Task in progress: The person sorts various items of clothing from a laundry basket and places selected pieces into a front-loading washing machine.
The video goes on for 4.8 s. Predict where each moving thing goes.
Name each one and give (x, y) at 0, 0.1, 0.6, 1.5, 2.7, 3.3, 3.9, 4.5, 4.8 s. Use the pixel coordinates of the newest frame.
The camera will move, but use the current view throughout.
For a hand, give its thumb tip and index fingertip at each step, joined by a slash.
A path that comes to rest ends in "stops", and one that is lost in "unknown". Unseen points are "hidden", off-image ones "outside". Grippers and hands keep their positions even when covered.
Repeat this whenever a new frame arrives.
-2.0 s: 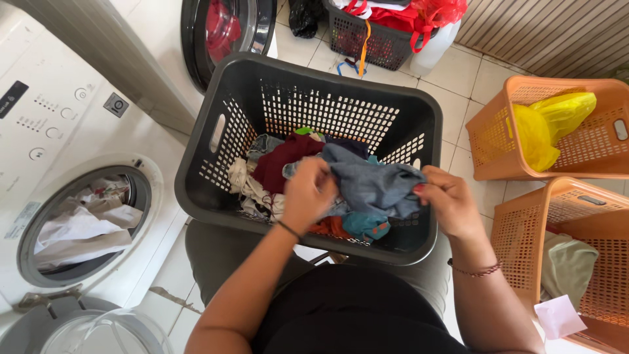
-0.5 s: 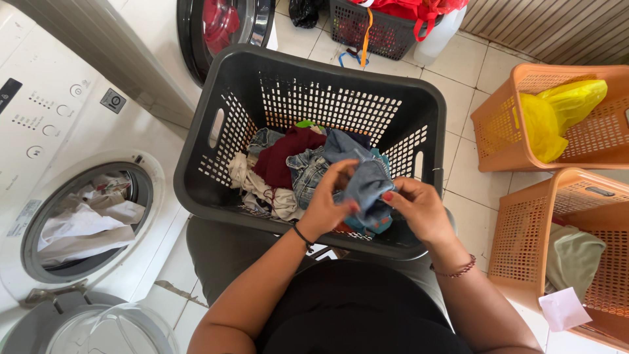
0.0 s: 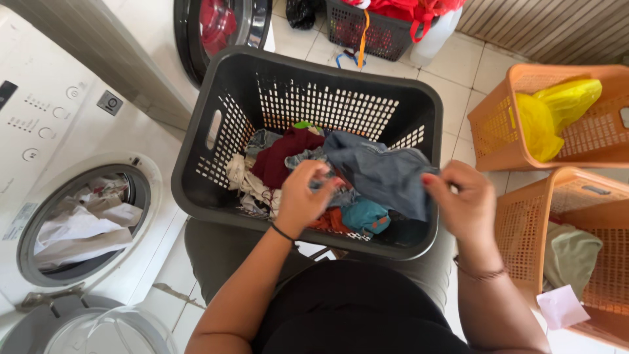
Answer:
small blue jeans with brown pockets: (364, 175) (348, 169) (340, 168) (347, 174) (346, 165) (331, 177) (364, 162) (369, 166) (374, 163)
left hand: (341, 185)/(330, 172) (366, 218)/(354, 180) (359, 196)/(356, 185) (338, 190)/(346, 178) (371, 212)/(367, 200) (283, 163)/(286, 163) (339, 212)/(325, 171) (328, 214)/(322, 187) (328, 215)/(322, 186)
right hand: (423, 177)/(433, 190) (386, 189)/(399, 195) (376, 195)/(371, 194) (380, 189)/(386, 184) (392, 186)/(388, 190) (370, 192)/(369, 187) (444, 151)/(428, 143) (406, 161)/(465, 142) (428, 129)/(494, 110)

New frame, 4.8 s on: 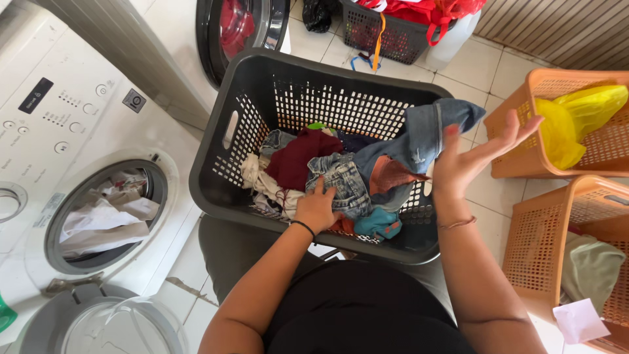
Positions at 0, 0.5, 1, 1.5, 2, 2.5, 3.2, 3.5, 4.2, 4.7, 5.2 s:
small blue jeans with brown pockets: (385, 165) (356, 172) (345, 168) (323, 185) (352, 195) (350, 194) (347, 192) (335, 184) (340, 191) (339, 185) (342, 185)
left hand: (339, 217)/(334, 188) (347, 212)/(329, 194) (328, 180)/(321, 159) (245, 140)/(256, 138) (325, 172)/(324, 173) (324, 184)/(315, 154) (322, 172)/(326, 183) (281, 146)/(279, 149) (317, 168)/(313, 163) (287, 154)/(288, 151) (286, 150)/(278, 142)
right hand: (440, 131)/(507, 112) (362, 180)/(362, 166) (349, 177)/(349, 174) (362, 203)/(357, 191) (348, 180)/(342, 155) (369, 158)/(349, 163) (348, 185)/(350, 180) (362, 177)/(362, 181) (359, 175)/(363, 169) (340, 196)/(348, 197) (358, 162)/(367, 179)

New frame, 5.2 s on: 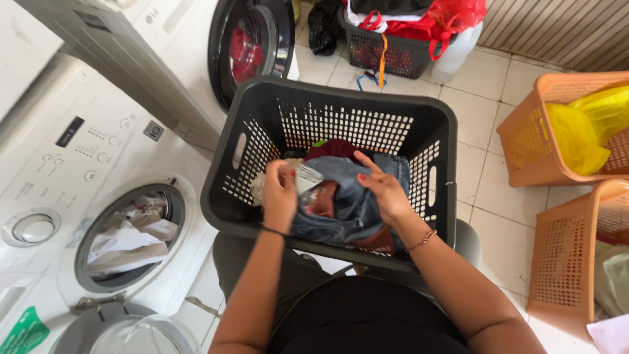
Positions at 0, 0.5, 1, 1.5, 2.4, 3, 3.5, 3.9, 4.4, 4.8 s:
small blue jeans with brown pockets: (346, 200) (350, 204) (338, 200) (350, 204) (349, 201) (339, 193) (342, 198) (345, 193) (323, 172) (340, 173)
left hand: (291, 169)/(283, 161) (313, 191)/(310, 194) (291, 168)/(298, 175) (324, 191)/(327, 201) (339, 194)/(336, 190) (328, 181)/(332, 170) (333, 190)/(327, 177) (342, 207)/(323, 170) (269, 171)/(273, 160) (352, 188)/(335, 181)
right hand: (361, 177)/(370, 193) (367, 170)/(364, 164) (332, 211)/(339, 215) (341, 202)/(355, 206) (363, 172)/(362, 183) (341, 197)/(351, 196) (363, 199)/(361, 207) (376, 182)/(377, 195) (390, 172)/(390, 187) (375, 176)/(376, 191)

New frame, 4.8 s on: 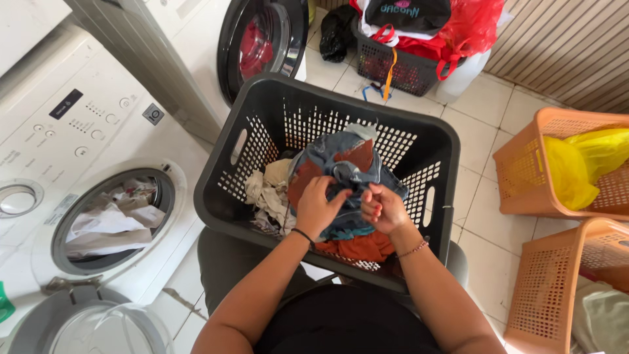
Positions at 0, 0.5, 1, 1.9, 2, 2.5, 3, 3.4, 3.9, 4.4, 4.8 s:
left hand: (350, 193)/(333, 184) (331, 178)/(326, 184) (344, 195)/(340, 196) (342, 204)/(340, 173) (344, 197)/(348, 178) (350, 202)/(339, 202) (329, 192)/(319, 187) (348, 206)/(340, 196) (335, 196)/(325, 194) (340, 213)/(333, 214) (352, 217)/(344, 215)
right hand: (373, 184)/(372, 199) (366, 187)/(356, 189) (354, 204)/(359, 206) (379, 202)/(376, 195) (380, 207)/(379, 198) (367, 208)/(368, 204) (396, 193)/(397, 192) (365, 203)/(365, 197) (388, 201)/(388, 198) (379, 194)/(382, 192) (365, 208)/(370, 211)

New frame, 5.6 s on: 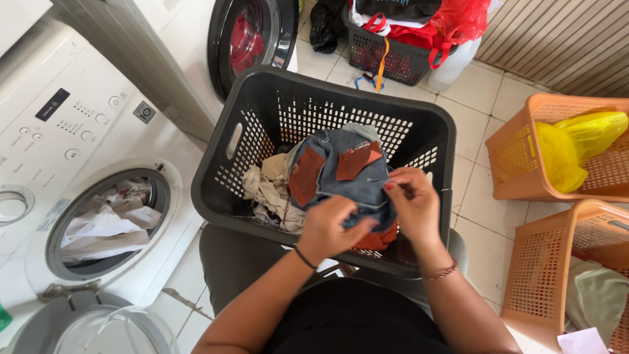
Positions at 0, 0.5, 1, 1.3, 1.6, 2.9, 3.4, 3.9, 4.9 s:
left hand: (364, 216)/(352, 207) (348, 196)/(344, 194) (332, 193)/(332, 195) (335, 194)/(325, 191) (348, 198)/(339, 192) (372, 238)/(355, 207) (343, 198)/(344, 202) (312, 179)/(326, 183) (346, 204)/(343, 205)
right hand: (389, 184)/(393, 182) (387, 181)/(393, 179) (374, 196)/(377, 200) (380, 197)/(380, 199) (370, 204)/(371, 207) (375, 193)/(377, 192) (370, 197)/(379, 189) (357, 219)/(356, 214) (362, 223)/(359, 221)

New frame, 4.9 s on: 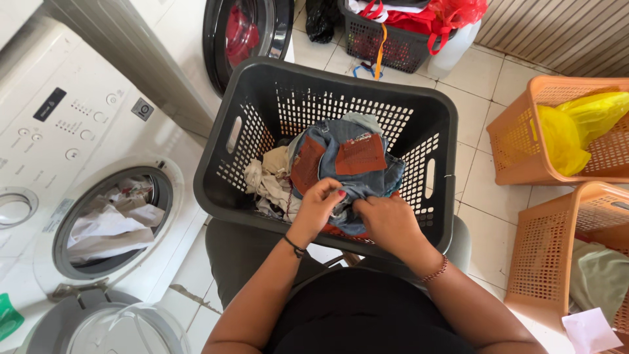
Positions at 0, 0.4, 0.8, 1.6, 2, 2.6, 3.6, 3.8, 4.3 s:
small blue jeans with brown pockets: (344, 167) (347, 167) (346, 168) (350, 171) (348, 168) (314, 169) (322, 170) (326, 170) (331, 142)
left hand: (346, 193)/(344, 194) (336, 195)/(334, 179) (352, 197)/(353, 195) (324, 187)/(323, 184) (326, 219)/(329, 199) (227, 163)/(221, 155) (314, 205)/(304, 185) (312, 203)/(300, 190) (295, 141)/(290, 130)
right hand: (363, 212)/(360, 210) (380, 211)/(383, 212) (369, 231)/(363, 227) (362, 245)/(377, 243) (357, 215)/(360, 203) (364, 167)/(369, 139) (340, 180)/(324, 175) (335, 188)/(313, 177) (360, 145)/(359, 124)

